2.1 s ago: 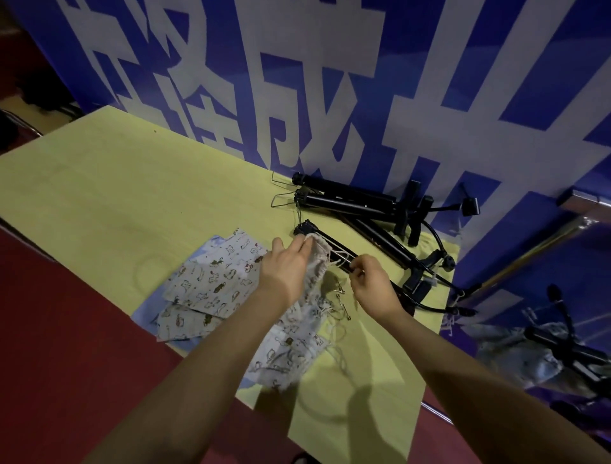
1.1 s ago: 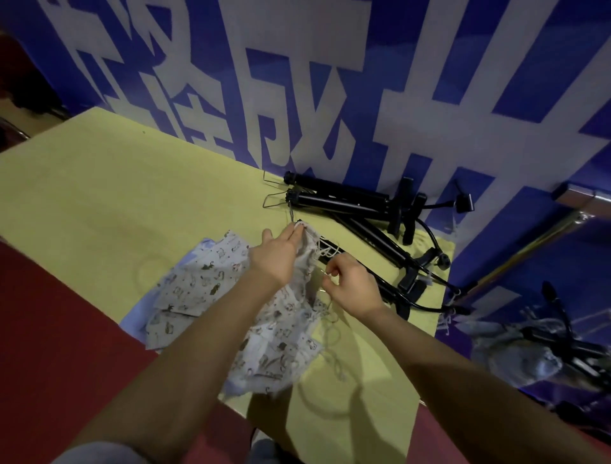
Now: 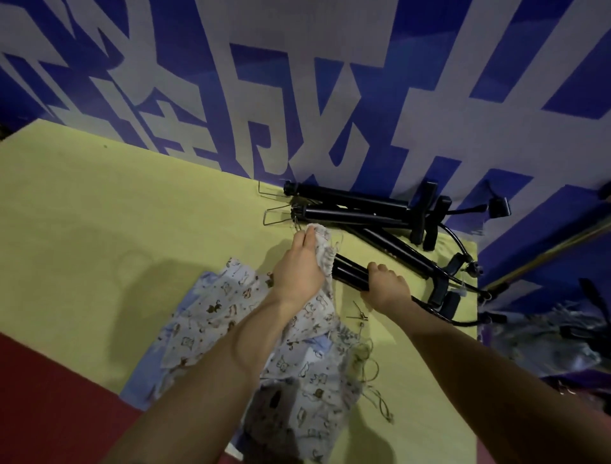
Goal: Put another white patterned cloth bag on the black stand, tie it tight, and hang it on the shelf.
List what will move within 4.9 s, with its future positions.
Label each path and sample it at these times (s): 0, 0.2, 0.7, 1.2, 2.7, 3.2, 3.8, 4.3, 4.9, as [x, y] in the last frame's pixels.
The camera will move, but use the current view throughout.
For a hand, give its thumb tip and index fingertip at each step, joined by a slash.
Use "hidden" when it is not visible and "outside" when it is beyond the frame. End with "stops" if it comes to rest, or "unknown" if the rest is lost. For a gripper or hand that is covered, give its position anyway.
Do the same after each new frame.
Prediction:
white patterned drawstring bag: [307, 311] [310, 309] [302, 304] [291, 298] [271, 312] [272, 302] [277, 306] [253, 309] [245, 309]
black hand pump (stand): [361, 277] [363, 276] [370, 269] [380, 271] [328, 215] [284, 188] [279, 220] [265, 238] [220, 242]
left hand: [313, 264]/[307, 222] [312, 263]/[308, 223] [293, 263]/[287, 223] [285, 269]/[294, 207] [303, 257]/[287, 228] [284, 246]/[265, 222] [282, 266]/[267, 229] [229, 227]/[236, 197] [222, 216]/[251, 169]
right hand: [365, 289]/[370, 270] [363, 292]/[366, 267] [361, 274]/[379, 254] [377, 282]/[390, 255] [324, 255]/[329, 232] [317, 228]/[323, 243] [292, 190]/[299, 182] [266, 226]/[282, 201] [289, 225]/[275, 204]

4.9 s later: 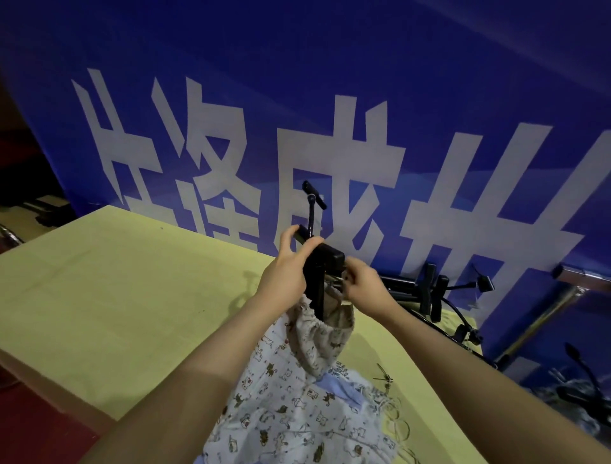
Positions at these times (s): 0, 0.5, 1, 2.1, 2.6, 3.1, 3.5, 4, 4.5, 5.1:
white patterned drawstring bag: [307, 344] [303, 344] [304, 337] [352, 329] [368, 321] [403, 332] [482, 383] outside outside outside
black hand pump (stand): [317, 277] [321, 277] [328, 277] [358, 286] [369, 288] [411, 294] [586, 359] outside outside outside
left hand: [297, 271]/[323, 240] [330, 277]/[332, 256] [328, 259]/[330, 252] [390, 229]/[361, 230] [386, 229]/[368, 241] [427, 237]/[392, 251] [600, 283]/[522, 287] outside outside outside
right hand: [340, 281]/[330, 266] [350, 222]/[347, 251] [350, 183]/[345, 214] [381, 139]/[383, 174] [403, 130]/[403, 169] [477, 129]/[490, 169] outside outside outside outside

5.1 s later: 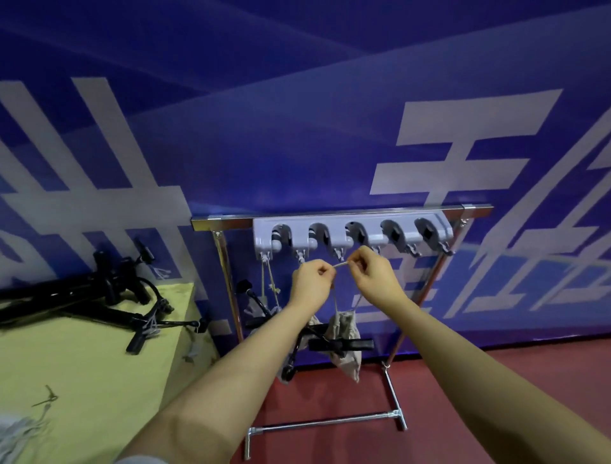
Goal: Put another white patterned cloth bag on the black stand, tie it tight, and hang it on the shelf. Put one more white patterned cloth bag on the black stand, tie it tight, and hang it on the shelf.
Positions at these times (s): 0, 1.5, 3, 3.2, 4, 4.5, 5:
white patterned drawstring bag: [346, 344] [334, 340] stops
black hand pump (stand): [341, 344] [319, 319] hidden hidden hidden hidden hidden
left hand: [331, 270]/[338, 278] [123, 308]/[136, 311] outside outside outside outside outside
right hand: [351, 261]/[352, 266] [166, 309]/[159, 319] outside outside [9, 384]/[6, 386] [48, 382]/[50, 384] [54, 389]/[65, 387]

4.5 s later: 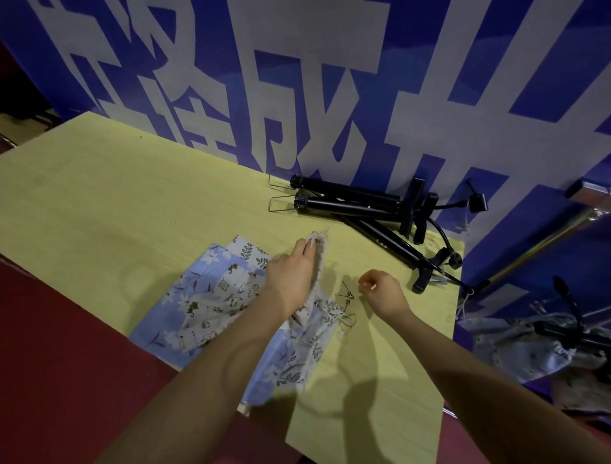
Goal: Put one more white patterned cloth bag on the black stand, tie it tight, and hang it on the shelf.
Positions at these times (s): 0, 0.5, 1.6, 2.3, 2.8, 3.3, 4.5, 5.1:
second white patterned drawstring bag: [243, 301] [258, 287] [297, 280] [335, 231] [330, 239] [332, 255] [310, 310] [282, 299]
second black hand pump (stand): [351, 192] [351, 192] [351, 192] [354, 196] [346, 200] [357, 189] [377, 249] [360, 248]
left hand: [295, 277]/[308, 236] [311, 281]/[329, 236] [297, 252]/[326, 211] [317, 218]/[325, 193] [316, 231]/[322, 191] [311, 231]/[317, 184] [306, 260]/[305, 209] [342, 272]/[340, 212]
right hand: [363, 285]/[359, 285] [350, 288]/[353, 289] [341, 268]/[333, 257] [369, 211]/[376, 193] [364, 210]/[371, 194] [368, 203]/[387, 185] [415, 287]/[401, 256] [377, 252]/[366, 236]

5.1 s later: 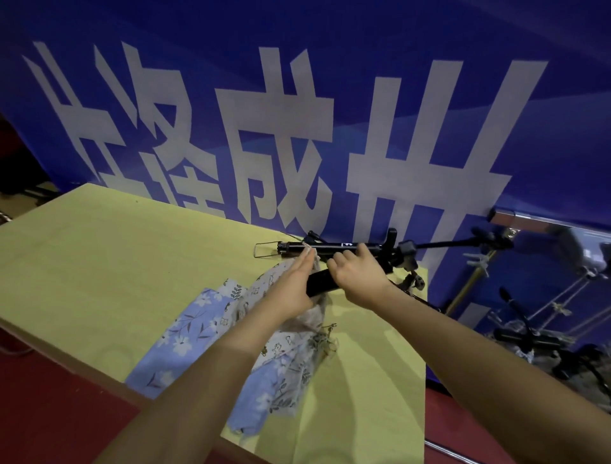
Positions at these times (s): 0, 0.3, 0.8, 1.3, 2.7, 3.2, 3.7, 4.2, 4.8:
second white patterned drawstring bag: [267, 301] [255, 297] [299, 311] [301, 312] [291, 339] [293, 339] [265, 297] [324, 258] outside
second black hand pump (stand): [334, 276] [351, 249] [316, 213] [291, 218] [279, 275] [280, 280] [296, 219] [347, 189] [607, 301]
left hand: [319, 294]/[313, 245] [320, 269]/[313, 254] [313, 252]/[308, 247] [299, 254]/[293, 239] [295, 234]/[306, 209] [281, 245]/[307, 227] [283, 224]/[304, 213] [327, 206]/[344, 187] [598, 313]/[571, 263]
right hand: [346, 275]/[336, 262] [334, 254]/[322, 244] [312, 265]/[313, 238] [310, 246]/[305, 251] [314, 261]/[303, 235] [331, 234]/[328, 241] [332, 116]/[331, 148] [429, 9]/[391, 45] outside

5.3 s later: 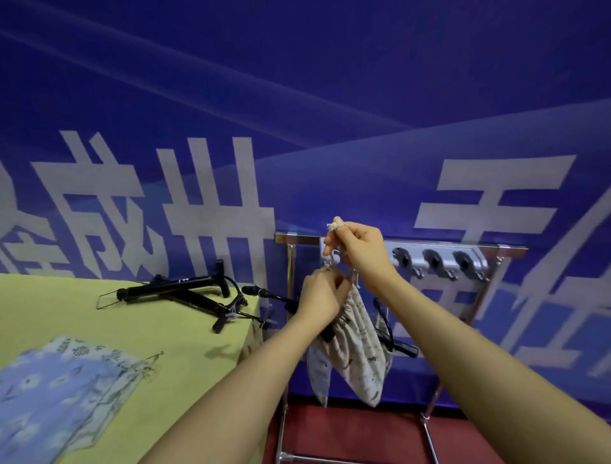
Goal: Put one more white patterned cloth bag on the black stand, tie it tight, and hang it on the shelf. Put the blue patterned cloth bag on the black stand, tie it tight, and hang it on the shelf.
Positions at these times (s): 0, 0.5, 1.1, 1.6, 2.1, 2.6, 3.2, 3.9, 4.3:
second white patterned drawstring bag: [357, 349] [381, 376] [417, 389] [426, 405] [425, 344] [404, 329] [401, 346] [401, 346] hidden
second black hand pump (stand): [323, 330] [355, 349] [419, 409] [445, 415] [416, 345] [400, 334] [404, 346] [404, 346] hidden
left hand: [350, 273]/[343, 290] [368, 313]/[356, 325] [414, 344]/[406, 360] [422, 322]/[427, 332] [414, 283]/[417, 293] [410, 281]/[414, 290] [364, 297]/[367, 300] [180, 345]/[187, 340] [99, 373]/[99, 371]
right hand: [336, 217]/[327, 244] [384, 225]/[368, 248] [423, 292]/[417, 319] [441, 311]/[449, 329] [427, 274]/[431, 282] [423, 281]/[421, 288] [387, 302]/[383, 306] [223, 332]/[216, 339] [135, 360]/[130, 365]

